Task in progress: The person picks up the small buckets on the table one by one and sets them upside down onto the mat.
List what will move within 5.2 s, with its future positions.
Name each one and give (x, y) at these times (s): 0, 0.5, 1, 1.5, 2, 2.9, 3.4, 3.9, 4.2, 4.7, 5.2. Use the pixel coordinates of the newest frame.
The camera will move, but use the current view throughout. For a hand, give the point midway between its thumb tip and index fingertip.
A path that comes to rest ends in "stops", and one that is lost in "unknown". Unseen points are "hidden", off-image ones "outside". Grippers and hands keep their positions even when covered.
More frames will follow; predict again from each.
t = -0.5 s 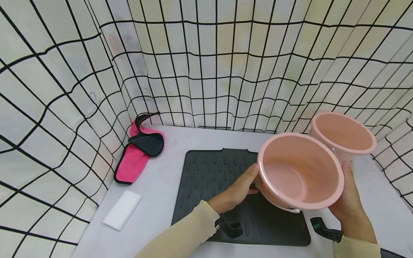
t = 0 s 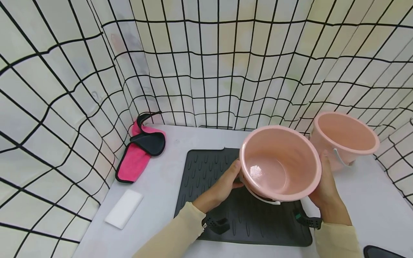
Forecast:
small pink plastic bucket: (279, 166) (261, 161) (247, 159) (237, 157) (231, 157) (218, 154) (214, 152) (213, 157) stops
left hand: (235, 158) (219, 155) (207, 157) (198, 157) (190, 155) (182, 150) (177, 149) (179, 152) (178, 154) (182, 155) (185, 159)

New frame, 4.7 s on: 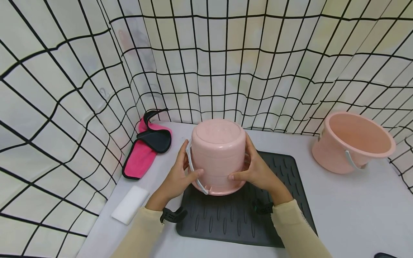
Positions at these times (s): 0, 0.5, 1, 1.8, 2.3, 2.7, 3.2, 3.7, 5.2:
left hand: (187, 153) (190, 157) (191, 159) (193, 162) (193, 165) (192, 166) (192, 167) (192, 166) (189, 162)
right hand: (227, 152) (225, 156) (224, 158) (224, 161) (224, 162) (224, 162) (224, 162) (224, 162) (232, 161)

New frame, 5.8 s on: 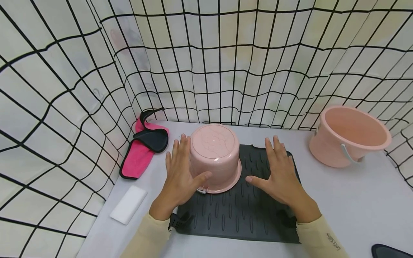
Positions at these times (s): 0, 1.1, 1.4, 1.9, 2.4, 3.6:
left hand: (192, 154) (276, 131) (285, 124) (299, 122) (306, 123) (317, 125)
right hand: (249, 158) (349, 126) (367, 120) (388, 119) (377, 123) unknown

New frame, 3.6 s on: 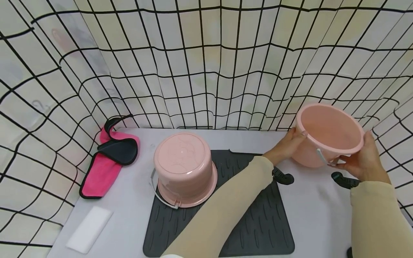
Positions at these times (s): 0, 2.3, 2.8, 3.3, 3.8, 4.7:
small pink plastic bucket: (326, 135) (280, 158) (268, 156) (262, 155) (260, 166) (254, 166)
left hand: (292, 127) (238, 153) (232, 151) (228, 155) (228, 161) (224, 170)

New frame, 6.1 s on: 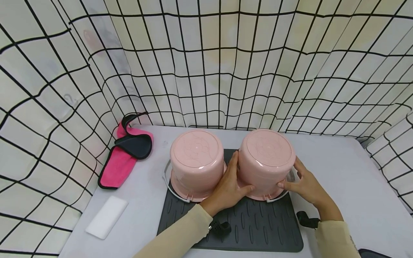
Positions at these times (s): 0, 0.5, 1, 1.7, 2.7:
right hand: (272, 167) (269, 169) (271, 167) (278, 167) (283, 173)

